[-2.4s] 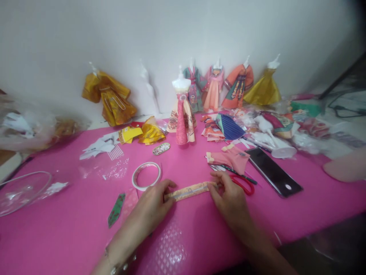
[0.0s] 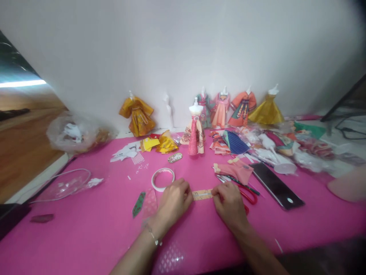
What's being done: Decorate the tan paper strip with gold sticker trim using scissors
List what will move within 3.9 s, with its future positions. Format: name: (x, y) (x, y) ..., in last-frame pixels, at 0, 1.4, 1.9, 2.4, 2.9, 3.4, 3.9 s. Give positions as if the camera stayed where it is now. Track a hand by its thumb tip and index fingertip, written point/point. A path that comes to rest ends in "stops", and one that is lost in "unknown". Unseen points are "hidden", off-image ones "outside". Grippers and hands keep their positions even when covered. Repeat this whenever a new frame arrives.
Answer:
tan patterned paper strip: (202, 195) (200, 192) (197, 195) (202, 193) (199, 195) (210, 197) (207, 206)
left hand: (185, 192)/(187, 197) (184, 188)/(189, 192) (164, 179)/(166, 182) (193, 187)/(194, 194) (202, 188)/(201, 191) (215, 203)/(209, 203) (215, 205)/(210, 209)
right hand: (218, 192)/(214, 197) (218, 192)/(212, 193) (219, 192)/(214, 193) (217, 189)/(213, 189) (217, 189)/(215, 193) (211, 192)/(215, 204) (209, 205)/(212, 219)

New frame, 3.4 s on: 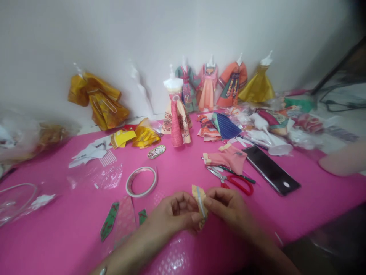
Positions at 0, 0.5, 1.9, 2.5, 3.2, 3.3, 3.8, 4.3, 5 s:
tan patterned paper strip: (200, 205) (196, 224) (187, 227) (190, 228) stops
left hand: (206, 216)/(198, 213) (207, 224)/(200, 227) (200, 235)/(189, 241) (207, 239)/(200, 247) (204, 238)/(200, 247) (206, 239)/(201, 246) (211, 243)/(208, 246) (211, 242)/(204, 246) (212, 244)/(201, 250)
right hand: (201, 199)/(206, 212) (199, 226)/(204, 240) unknown

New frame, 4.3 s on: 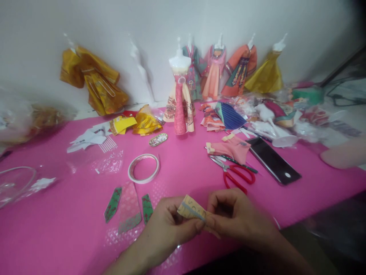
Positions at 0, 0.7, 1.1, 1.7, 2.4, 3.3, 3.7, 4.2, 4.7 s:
tan patterned paper strip: (196, 213) (197, 214) (196, 214) (196, 213) (197, 213) (190, 207) (191, 208) (191, 208) (190, 204)
left hand: (219, 224)/(210, 228) (219, 226)/(207, 232) (214, 226)/(202, 232) (216, 225)/(205, 230) (214, 225)/(206, 229) (207, 219)/(204, 220) (205, 219)/(205, 222) (206, 219)/(205, 224) (208, 216)/(206, 215)
right hand: (195, 226)/(212, 221) (195, 231)/(213, 223) (195, 231)/(210, 225) (194, 226)/(208, 222) (195, 228)/(211, 224) (207, 219)/(205, 226) (209, 219)/(209, 231) (211, 216)/(214, 229) (213, 213)/(214, 224)

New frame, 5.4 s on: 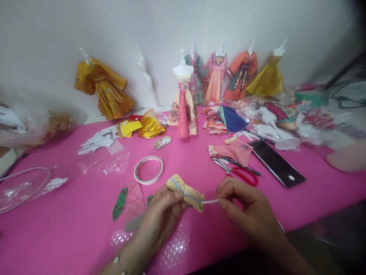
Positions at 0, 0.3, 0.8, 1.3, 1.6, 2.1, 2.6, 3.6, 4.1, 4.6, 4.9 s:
tan patterned paper strip: (185, 192) (185, 194) (196, 223) (192, 200) (196, 189) (195, 185) (197, 185) hidden hidden (191, 192) (191, 192)
thin white tape backing strip: (210, 202) (219, 197) (214, 204) (217, 180) (215, 180) (212, 181) (200, 196) (88, 183) hidden hidden hidden
left hand: (186, 192)/(193, 193) (184, 190)/(190, 191) (202, 219)/(208, 211) (186, 190)/(190, 190) (176, 191)/(180, 183) (170, 187)/(173, 180) (193, 196)/(194, 200) (81, 180)/(83, 180) (42, 180)/(36, 175) (45, 178)/(39, 177) (39, 174)/(30, 187)
right hand: (219, 200)/(224, 210) (224, 195)/(228, 202) (217, 200)/(220, 204) (224, 179)/(226, 187) (222, 179)/(223, 185) (220, 182)/(220, 186) (208, 192)/(210, 201) unknown

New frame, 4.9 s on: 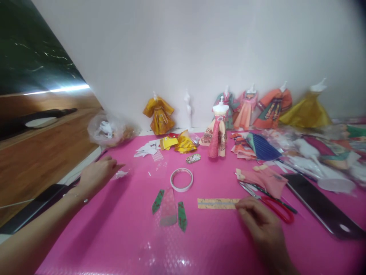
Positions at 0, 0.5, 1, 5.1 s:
left hand: (121, 164)/(115, 171) (177, 229)/(186, 217) (168, 230)/(182, 210) unknown
right hand: (241, 208)/(239, 213) (241, 208)/(240, 213) (242, 207)/(239, 212) (230, 251)/(216, 233)

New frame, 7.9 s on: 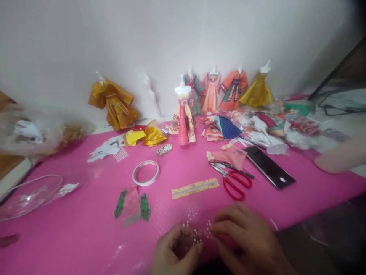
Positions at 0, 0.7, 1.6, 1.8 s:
left hand: (203, 248)/(200, 245) (206, 242)/(206, 246) (206, 248)/(207, 252) (207, 246)/(208, 251)

